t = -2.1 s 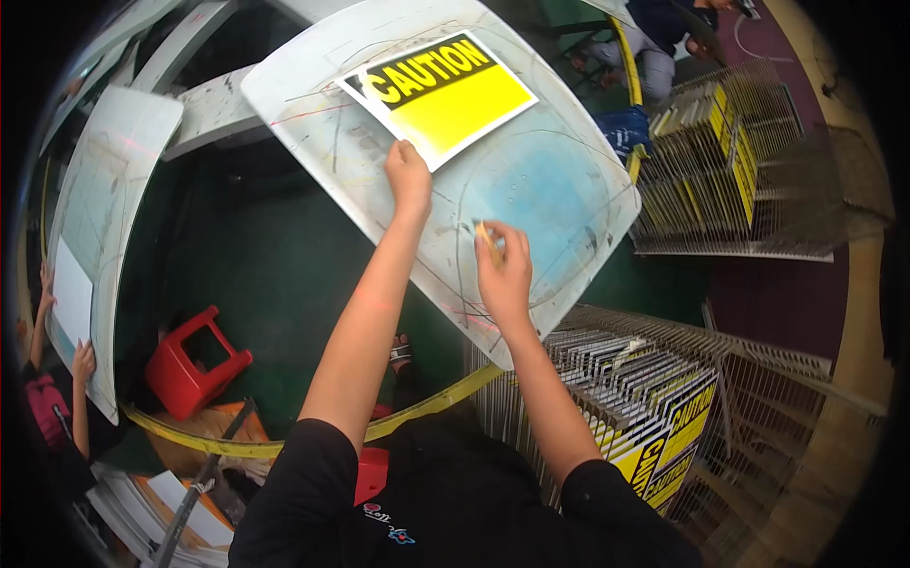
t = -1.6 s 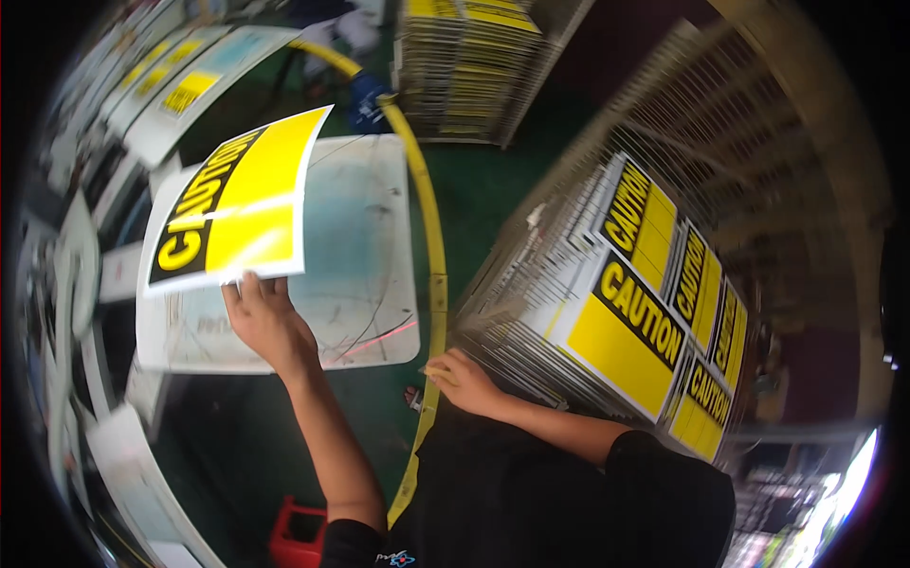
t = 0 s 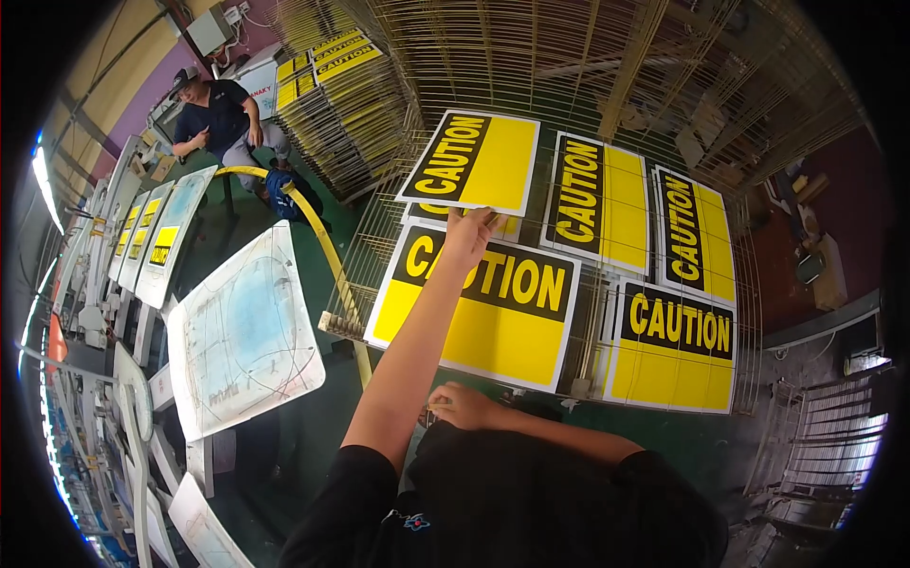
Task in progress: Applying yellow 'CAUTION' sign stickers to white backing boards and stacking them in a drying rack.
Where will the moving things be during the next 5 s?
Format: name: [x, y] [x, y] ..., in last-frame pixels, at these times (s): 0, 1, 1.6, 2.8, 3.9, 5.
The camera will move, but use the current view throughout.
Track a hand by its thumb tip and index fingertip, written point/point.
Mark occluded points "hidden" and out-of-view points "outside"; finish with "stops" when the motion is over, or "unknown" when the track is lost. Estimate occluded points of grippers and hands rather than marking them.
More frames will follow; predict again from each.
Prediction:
yellow CAUTION sign: [164, 244] [164, 244] [164, 244] [164, 244] [225, 328] [494, 210]
small tan scraper tool: hidden [444, 407] hidden [242, 364] [263, 363] [595, 253]
left hand: [488, 206]/[472, 188] [410, 337]/[446, 326] [360, 390]/[358, 406] [349, 485]/[350, 489] [201, 367]/[205, 360] [463, 378]/[464, 346]
right hand: [435, 411]/[432, 402] [439, 413]/[440, 406] [407, 417]/[406, 409] [242, 367]/[239, 363] [265, 363]/[262, 355] [577, 247]/[569, 255]

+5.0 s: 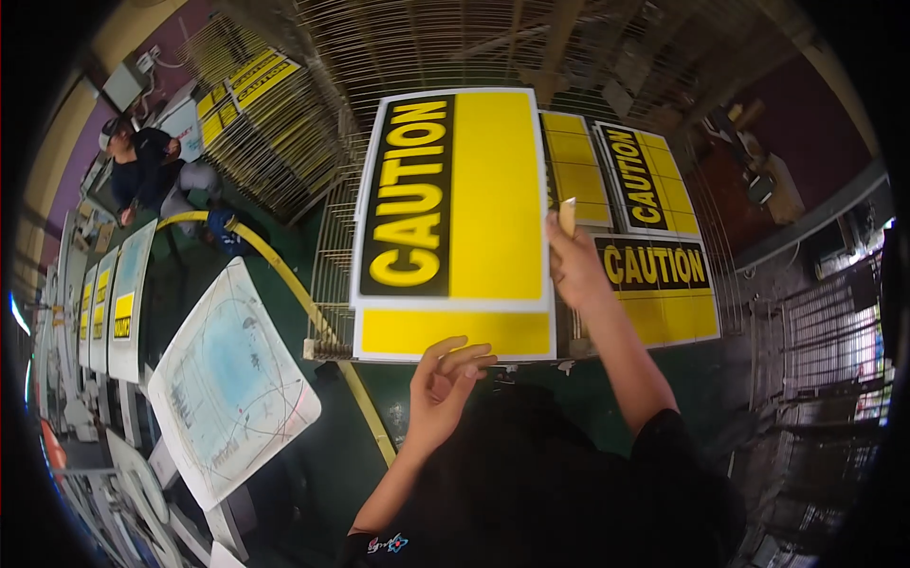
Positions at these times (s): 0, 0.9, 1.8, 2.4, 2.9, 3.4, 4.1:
yellow CAUTION sign: [452, 196] [556, 162] stops
small tan scraper tool: [567, 217] [622, 176] [616, 172] [564, 241] [405, 342] [289, 413] [234, 420]
right hand: [549, 215]/[542, 224] [608, 171]/[606, 177] [607, 166]/[614, 184] [547, 240]/[538, 240] [412, 347]/[405, 346] [290, 408]/[283, 406] [234, 423]/[230, 419]

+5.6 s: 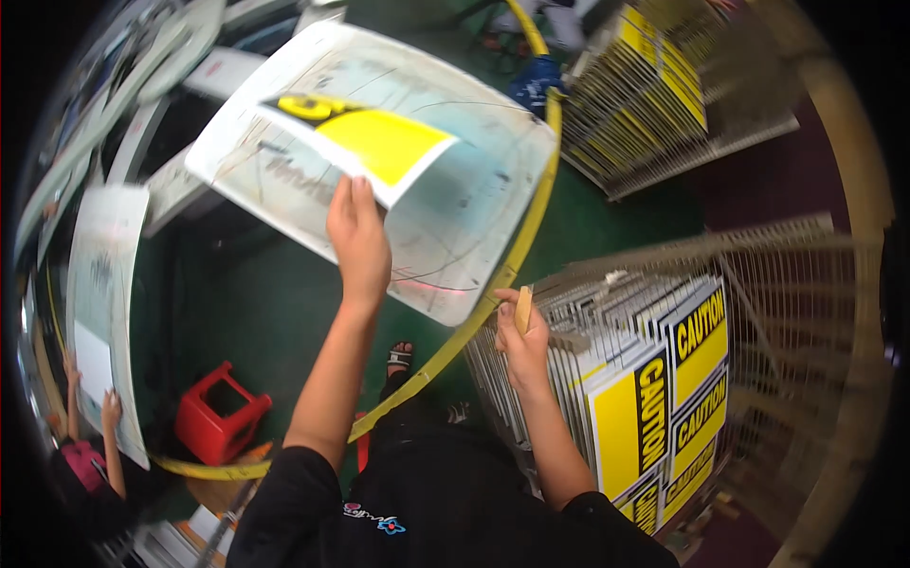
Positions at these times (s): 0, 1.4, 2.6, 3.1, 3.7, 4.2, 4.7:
yellow CAUTION sign: [363, 138] [642, 539] [638, 531] stops
small tan scraper tool: [523, 308] [594, 565] [591, 558] [591, 560] [547, 483] [484, 372] [354, 194]
left hand: [361, 182]/[382, 175] [614, 516]/[613, 509] [610, 515]/[612, 506] [611, 521]/[610, 510] [602, 458]/[605, 444] [414, 362]/[422, 347] [292, 315]/[301, 299]
right hand: [506, 303]/[501, 292] [599, 554]/[596, 553] [596, 546]/[587, 550] [595, 547]/[587, 551] [523, 470]/[518, 468] [484, 375]/[493, 364] [349, 195]/[354, 185]

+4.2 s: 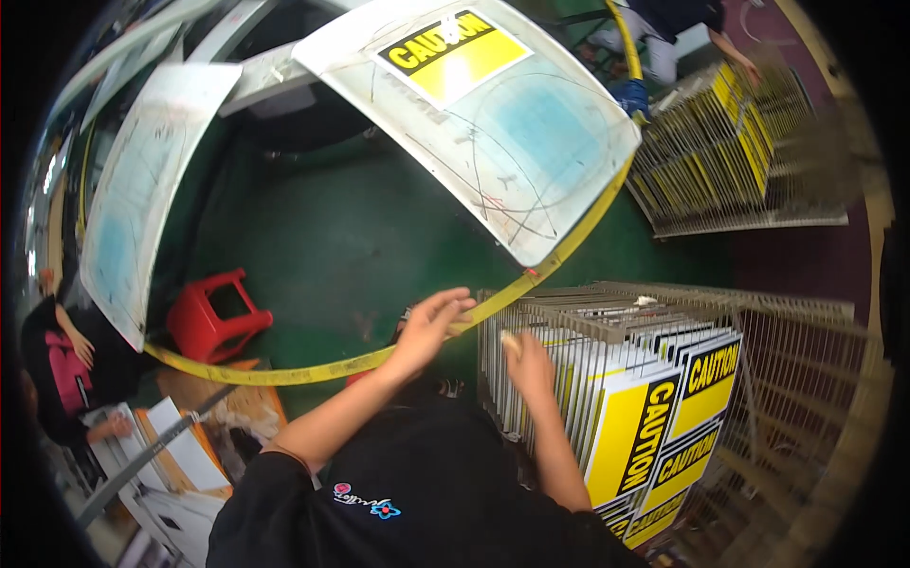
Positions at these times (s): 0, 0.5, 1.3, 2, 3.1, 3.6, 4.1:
yellow CAUTION sign: [452, 54] [452, 54] [452, 54] [460, 31] [681, 478] [647, 519] [644, 512]
small tan scraper tool: [510, 342] [442, 133] [442, 118] [533, 238] [644, 554] [632, 562] [635, 552]
left hand: [458, 302]/[467, 292] [349, 218]/[362, 207] [407, 97]/[420, 101] [443, 42]/[456, 46] [619, 538]/[642, 525] [590, 543]/[600, 541] [598, 524]/[607, 519]
right hand: [510, 345]/[521, 336] [438, 131]/[444, 125] [438, 116]/[447, 111] [530, 241]/[535, 237] [643, 544]/[650, 536] [632, 556]/[634, 550] [631, 547]/[632, 544]

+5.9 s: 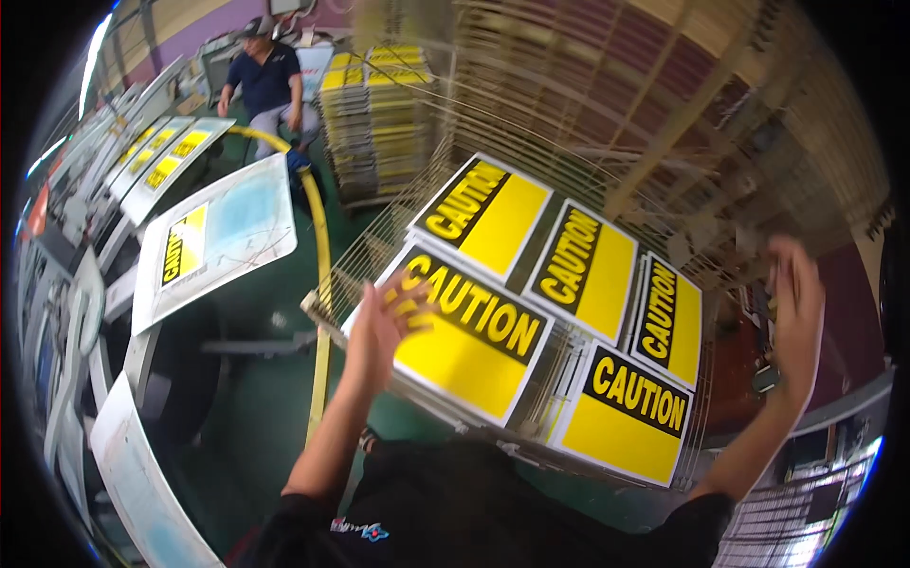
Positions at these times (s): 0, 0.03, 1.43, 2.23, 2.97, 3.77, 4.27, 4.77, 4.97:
yellow CAUTION sign: [183, 246] [183, 246] [183, 246] [183, 246] [152, 289] [166, 177] [453, 313] [459, 326] [454, 322]
small tan scraper tool: hidden hidden [230, 315] [210, 316] [206, 305] [307, 350] [335, 368] [364, 385] [370, 419]
hinged wire rack shelf: [611, 163] [593, 196] hidden hidden hidden [540, 315] stops
left hand: [382, 288]/[420, 280] [359, 277]/[397, 264] [176, 374]/[183, 368] [180, 338]/[188, 335] [183, 314]/[189, 305] [161, 286]/[173, 274] [350, 304]/[356, 285] [365, 294]/[370, 287] [362, 300]/[367, 286]
right hand: [791, 251]/[783, 230] [780, 295]/[770, 272] [229, 307]/[235, 307] [208, 310]/[214, 311] [203, 300]/[208, 304] [311, 348]/[315, 350] [359, 373]/[363, 380] [368, 384]/[372, 390] [372, 415]/[377, 416]

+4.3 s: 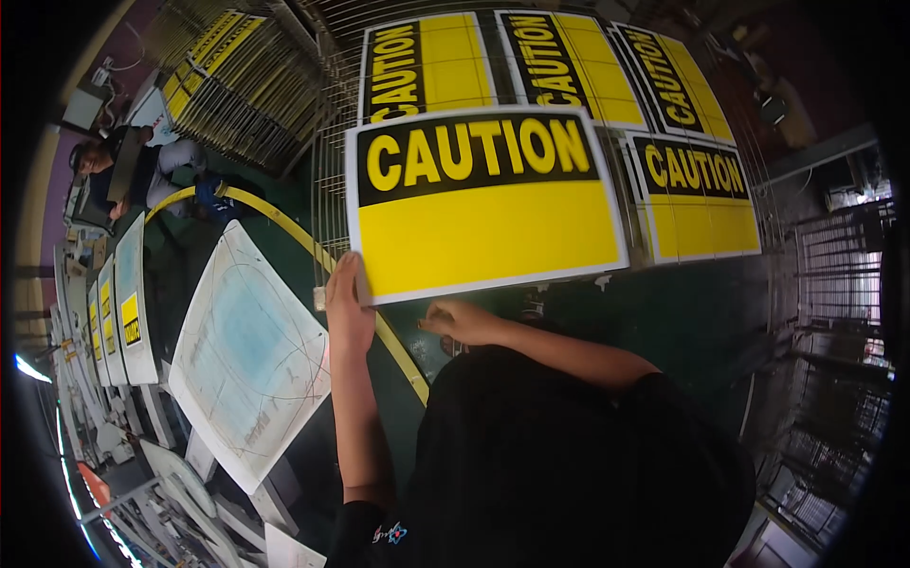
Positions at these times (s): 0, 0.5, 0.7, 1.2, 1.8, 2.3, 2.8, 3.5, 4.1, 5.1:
yellow CAUTION sign: [131, 319] [131, 319] [131, 319] [131, 319] [131, 319] [131, 319] [131, 319] [131, 319] [232, 364] [202, 252]
small tan scraper tool: [401, 337] [438, 329] [471, 356] [537, 339] [542, 339] [401, 382] [260, 393] [263, 387] [259, 388] [322, 342]
left hand: [365, 273]/[354, 250] [372, 253]/[369, 241] [375, 263]/[366, 244] [380, 272]/[369, 256] [352, 295]/[346, 277] [303, 430]/[297, 419] [332, 469]/[331, 460] [272, 437]/[275, 428] [245, 410]/[243, 398] [216, 374]/[188, 365]
right hand: [426, 322]/[434, 324] [442, 325]/[448, 325] [471, 352]/[474, 348] [536, 332]/[539, 330] [542, 333]/[544, 334] [398, 374]/[401, 367] [259, 394]/[263, 388] [256, 387]/[263, 381] [254, 386]/[261, 384] [327, 342]/[330, 345]

